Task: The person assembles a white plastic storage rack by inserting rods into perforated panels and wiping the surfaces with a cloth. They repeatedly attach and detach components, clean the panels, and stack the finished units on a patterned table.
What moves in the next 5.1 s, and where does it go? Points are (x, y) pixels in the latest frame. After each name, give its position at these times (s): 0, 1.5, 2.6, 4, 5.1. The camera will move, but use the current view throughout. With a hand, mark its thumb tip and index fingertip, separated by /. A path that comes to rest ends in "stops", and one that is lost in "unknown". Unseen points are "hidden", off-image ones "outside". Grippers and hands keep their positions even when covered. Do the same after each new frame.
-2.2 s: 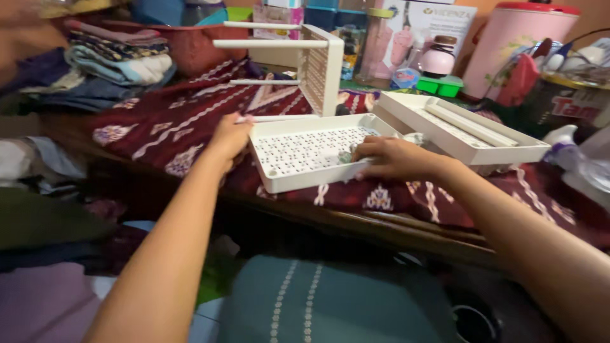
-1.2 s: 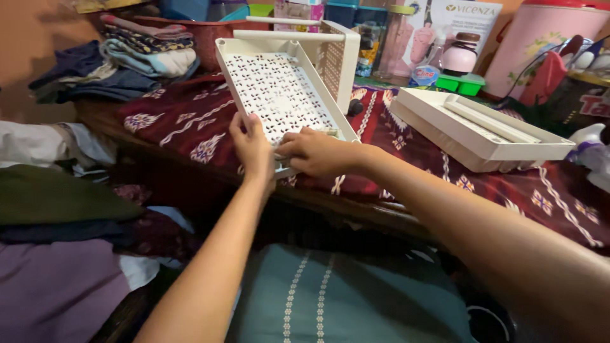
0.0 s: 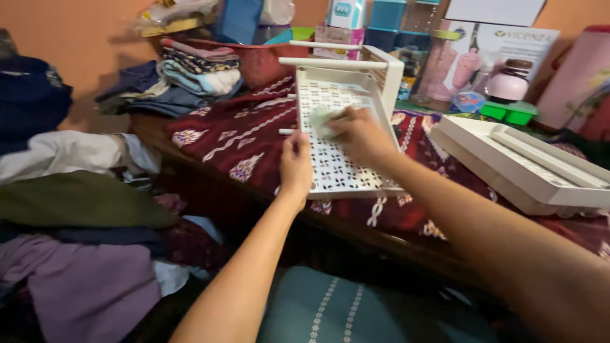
white perforated tray: (343, 131) (334, 143) (521, 121) (526, 121) (533, 132)
green and white cloth: (326, 123) (347, 162) (432, 175) stops
left hand: (302, 135)/(302, 133) (300, 146)/(299, 145) (511, 113)/(482, 125) (544, 130)/(491, 122) (542, 140)/(504, 126)
right hand: (333, 144)/(324, 126) (370, 161)/(362, 152) outside outside outside

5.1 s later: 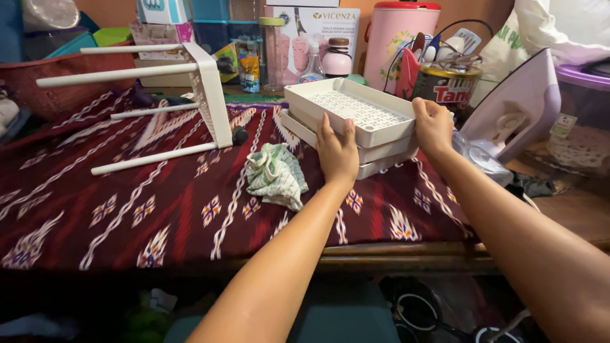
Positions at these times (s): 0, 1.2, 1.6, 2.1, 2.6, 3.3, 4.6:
green and white cloth: (275, 175) (275, 175) (275, 175) (275, 175) (275, 175) (275, 175) (249, 99)
white rack base with rods and wheels: (208, 93) (205, 101) (201, 90) (192, 73) (195, 68) (224, 74) (199, 95)
white plastic rod: (116, 74) (120, 76) (128, 95) (126, 119) (132, 138) (158, 132) hidden
left hand: (350, 122)/(323, 113) (196, 82)/(185, 62) (211, 83)/(193, 74) (219, 101)/(201, 93) (219, 119)/(203, 109) (175, 126)/(168, 112) (226, 154)/(223, 151)
right hand: (417, 99)/(418, 103) (204, 81)/(206, 40) (214, 94)/(215, 64) (214, 118)/(221, 61) (220, 134)/(227, 69) (243, 100)/(244, 63) (263, 79)/(256, 86)

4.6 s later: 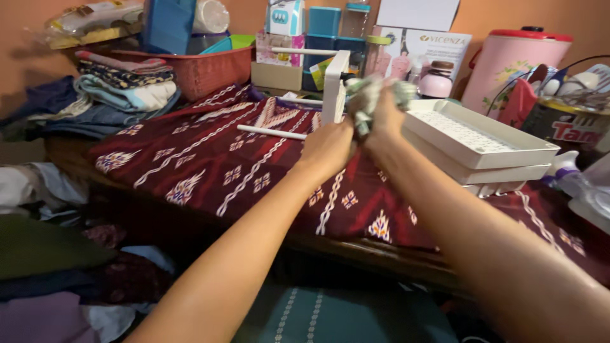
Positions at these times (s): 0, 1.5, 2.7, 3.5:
green and white cloth: (374, 100) (330, 161) (384, 170) (372, 171)
white plastic rod: hidden (315, 106) (288, 128) (411, 77)
left hand: (349, 142)/(344, 140) (330, 102)/(334, 108) (281, 121)/(271, 119) (336, 103)/(334, 102)
right hand: (387, 86)/(376, 91) (324, 144)/(324, 139) (364, 153)/(384, 154) (419, 99)/(428, 102)

